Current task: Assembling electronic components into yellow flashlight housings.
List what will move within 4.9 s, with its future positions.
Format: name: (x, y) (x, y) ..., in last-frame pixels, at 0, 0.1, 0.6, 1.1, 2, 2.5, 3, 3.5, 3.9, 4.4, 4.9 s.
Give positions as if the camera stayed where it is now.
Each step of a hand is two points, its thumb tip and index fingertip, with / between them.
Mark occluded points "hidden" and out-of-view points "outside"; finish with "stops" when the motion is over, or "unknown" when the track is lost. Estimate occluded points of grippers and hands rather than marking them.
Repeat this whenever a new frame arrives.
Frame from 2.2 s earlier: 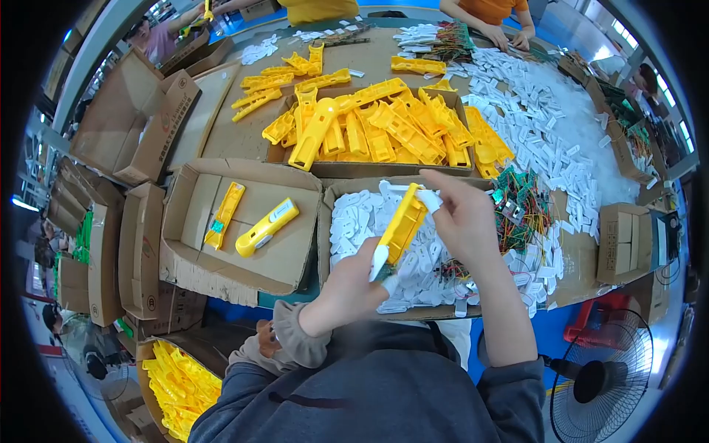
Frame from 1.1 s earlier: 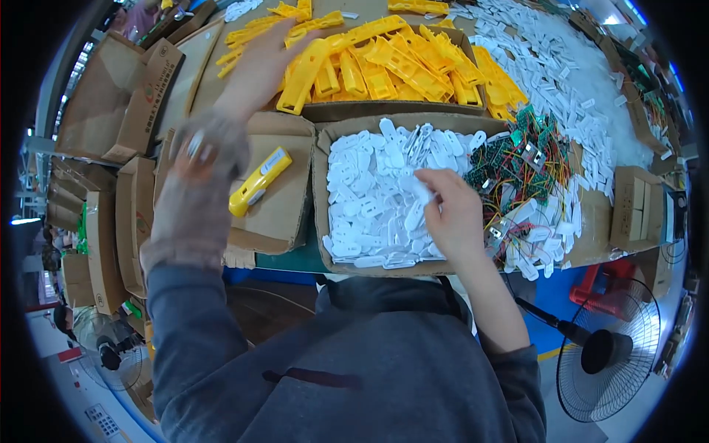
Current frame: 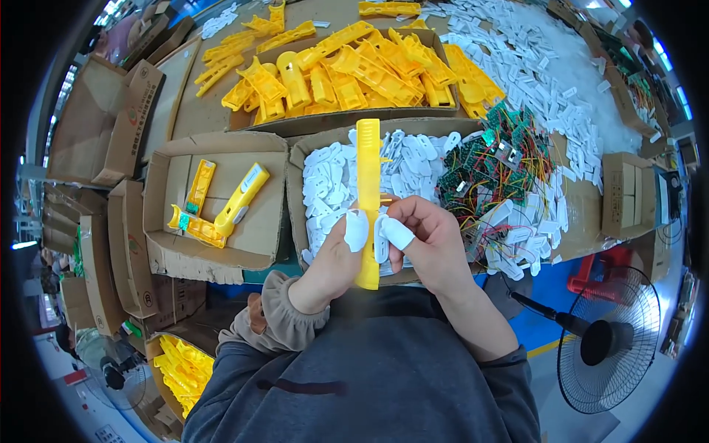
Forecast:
yellow flashlight housing: (368, 202) (375, 206) (323, 197) (289, 174) (306, 173) (342, 169) (351, 175) (383, 183) (368, 177) (285, 155) (369, 178)
white plastic switch piece: (381, 240) (385, 241) (330, 228) (350, 224) (303, 195) (318, 202) (333, 209) (348, 216) (335, 213) (265, 200) (350, 213)
green circuit board with wires: hidden hidden hidden (414, 194) (355, 215) (348, 211) (358, 213) (358, 231) (326, 220) (285, 205) (360, 222)
left hand: (358, 206)/(392, 203) (363, 214)/(394, 209) (359, 238)/(358, 200) (396, 223)/(356, 196) (298, 185)/(347, 176) (315, 197)/(352, 176) (332, 203)/(351, 187) (357, 234)/(362, 189) (347, 226)/(348, 187) (304, 201)/(283, 171) (367, 232)/(355, 186)
right hand: (385, 223)/(385, 223) (392, 224)/(392, 223) (540, 150)/(544, 127) (427, 205)/(410, 176) (362, 232)/(360, 200) (376, 223)/(354, 197) (383, 220)/(360, 202) (364, 240)/(358, 200) (346, 221)/(341, 194) (436, 177)/(440, 151) (432, 163)/(424, 141)

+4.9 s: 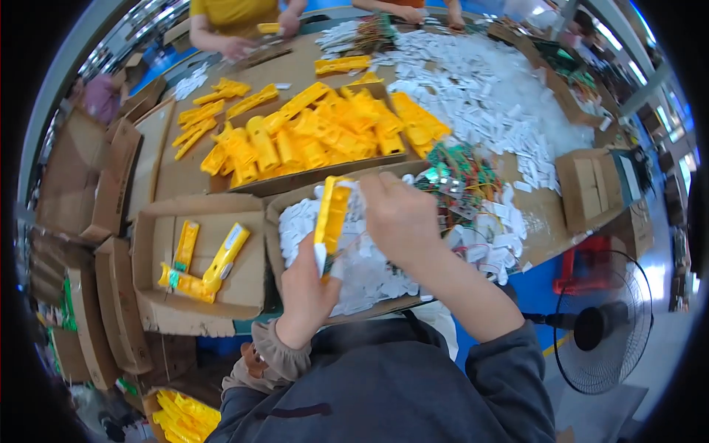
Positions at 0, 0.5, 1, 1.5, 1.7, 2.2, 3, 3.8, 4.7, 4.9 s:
yellow flashlight housing: (330, 225) (313, 258) (224, 237) (219, 237) (217, 237) stops
yellow flashlight housing: (336, 134) (336, 134) (336, 134) (317, 119) (256, 186) (324, 225) (297, 239) (332, 268) (262, 249) (279, 244)
white plastic switch piece: (320, 258) (294, 292) hidden hidden hidden hidden hidden hidden hidden hidden
white plastic switch piece: hidden hidden hidden hidden hidden (368, 221) (336, 261) (341, 293) (275, 259) (299, 255)
green circuit board with wires: (329, 264) (310, 299) hidden hidden hidden hidden hidden hidden hidden hidden
green circuit board with wires: hidden hidden hidden hidden hidden hidden hidden hidden (313, 240) (335, 244)
left hand: (338, 273)/(322, 234) (324, 305)/(313, 276) (233, 248)/(217, 212) (290, 137)/(287, 122) (262, 205)/(266, 177) (336, 235)/(339, 223) (297, 237)/(312, 227) (361, 299)/(356, 256) (297, 260)/(282, 242) (316, 254)/(293, 237)
right hand: (382, 204)/(371, 187) (322, 219)/(317, 190) (363, 256)/(360, 233) (374, 242)/(360, 229) (349, 235)/(350, 234) (387, 220)/(376, 222) (348, 265)/(350, 261) (361, 283)/(356, 281) (330, 249)/(317, 232) (348, 250)/(337, 229)

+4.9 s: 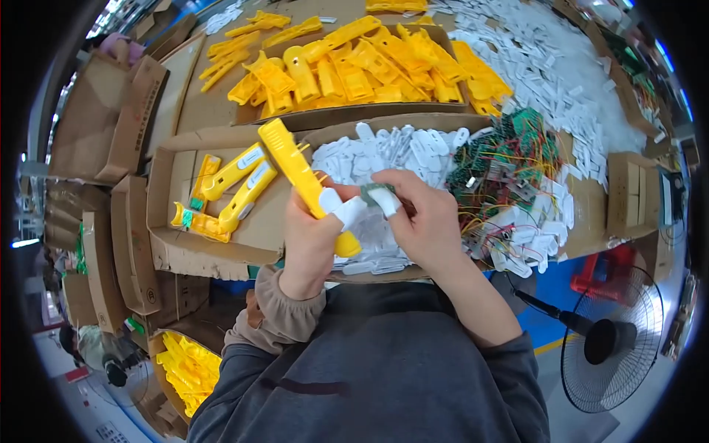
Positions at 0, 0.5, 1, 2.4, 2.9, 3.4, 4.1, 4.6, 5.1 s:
yellow flashlight housing: (307, 186) (310, 192) (339, 177) (339, 159) (295, 151) (371, 197) (270, 196) (204, 192) hidden
white plastic switch piece: (330, 202) (328, 214) hidden (316, 187) (287, 183) (334, 230) (255, 240) hidden hidden
green circuit board with wires: (374, 194) (371, 218) (346, 215) (343, 202) (303, 193) (358, 242) (270, 241) hidden hidden
left hand: (350, 202)/(325, 180) (350, 220)/(335, 189) (315, 189)/(357, 173) (329, 194)/(346, 159) (279, 170)/(318, 161) (366, 242)/(361, 208) (285, 240)/(269, 203) (215, 221)/(199, 203) (618, 362)/(633, 355)
right hand: (388, 202)/(379, 177) (403, 221)/(371, 208) (371, 225)/(352, 201) (351, 213)/(341, 175) (445, 159)/(436, 126) (422, 167)/(414, 152) (272, 158)/(274, 158) (265, 206)/(275, 188) (490, 430)/(490, 426)

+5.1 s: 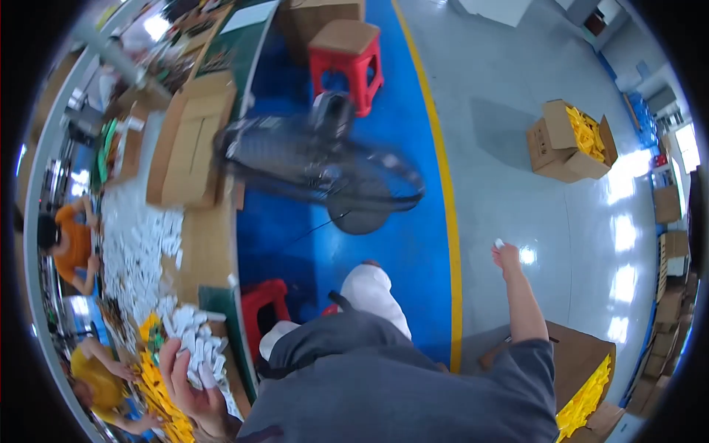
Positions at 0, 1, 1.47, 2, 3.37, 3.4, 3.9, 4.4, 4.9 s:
left hand: (199, 366)/(185, 353) (501, 26)/(497, 11) (470, 12)/(456, 4) outside (446, 5)/(445, 11) (456, 11)/(456, 19) (474, 32)/(473, 36) (523, 97)/(521, 102) (566, 236)/(562, 244)
right hand: (498, 248)/(493, 247) (555, 221)/(553, 224) (490, 48)/(491, 51) outside outside outside outside (393, 76)/(387, 75) (426, 159)/(423, 159)

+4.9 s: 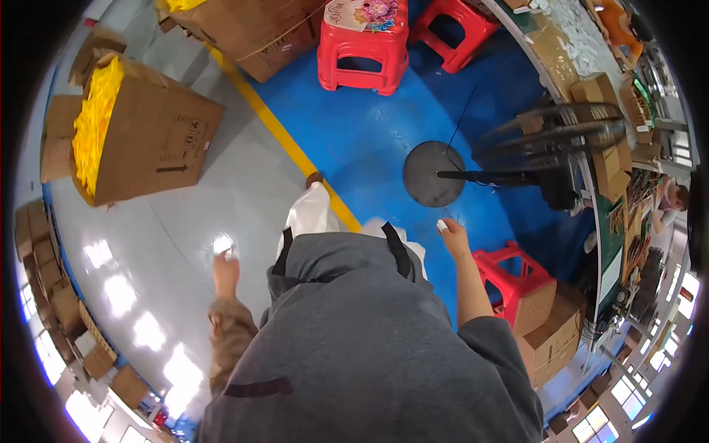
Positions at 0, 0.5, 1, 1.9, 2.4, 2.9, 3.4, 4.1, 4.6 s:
red plastic stool with floral seat: (362, 39) (362, 39) (350, 46) (346, 48) (341, 38) (362, 32) (391, 65) stops
left hand: (230, 258)/(228, 248) (286, 52)/(291, 47) outside (340, 2)/outside (397, 12)/(404, 10) (434, 3)/(439, 5) outside outside outside
right hand: (436, 226)/(436, 226) (416, 230)/(414, 232) (336, 260)/(330, 262) (337, 209)/(332, 206) (352, 205)/(352, 205) (371, 154)/(370, 155) (386, 150)/(382, 148) (415, 127)/(413, 125) (433, 88)/(437, 86)

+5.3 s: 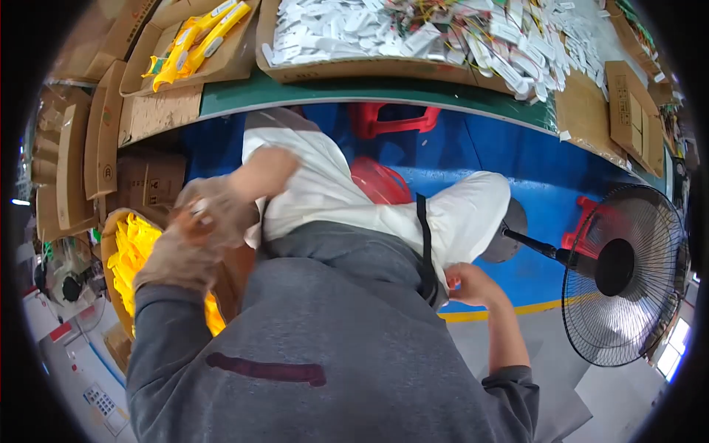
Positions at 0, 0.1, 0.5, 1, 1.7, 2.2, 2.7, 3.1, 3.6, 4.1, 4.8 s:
yellow flashlight housing: hidden hidden hidden outside outside outside outside outside (248, 36) outside outside
white plastic switch piece: hidden hidden hidden hidden hidden hidden hidden hidden hidden outside (332, 10)
red plastic stool with floral seat: (379, 183) (379, 183) (390, 194) hidden hidden hidden hidden hidden hidden hidden hidden
left hand: (276, 182)/(284, 175) (356, 145)/(362, 142) (413, 99)/(410, 96) (373, 36)/(369, 35) (276, 183)/(274, 184) (282, 237)/(286, 239) (249, 209)/(254, 214) outside (235, 19)/(261, 18) outside (355, 2)/outside
right hand: (448, 295)/(448, 288) (451, 293)/(449, 284) (510, 234)/(513, 220) (538, 142)/(524, 135) (460, 153)/(455, 148) outside outside outside (366, 22)/(349, 19) outside (368, 12)/(361, 2)

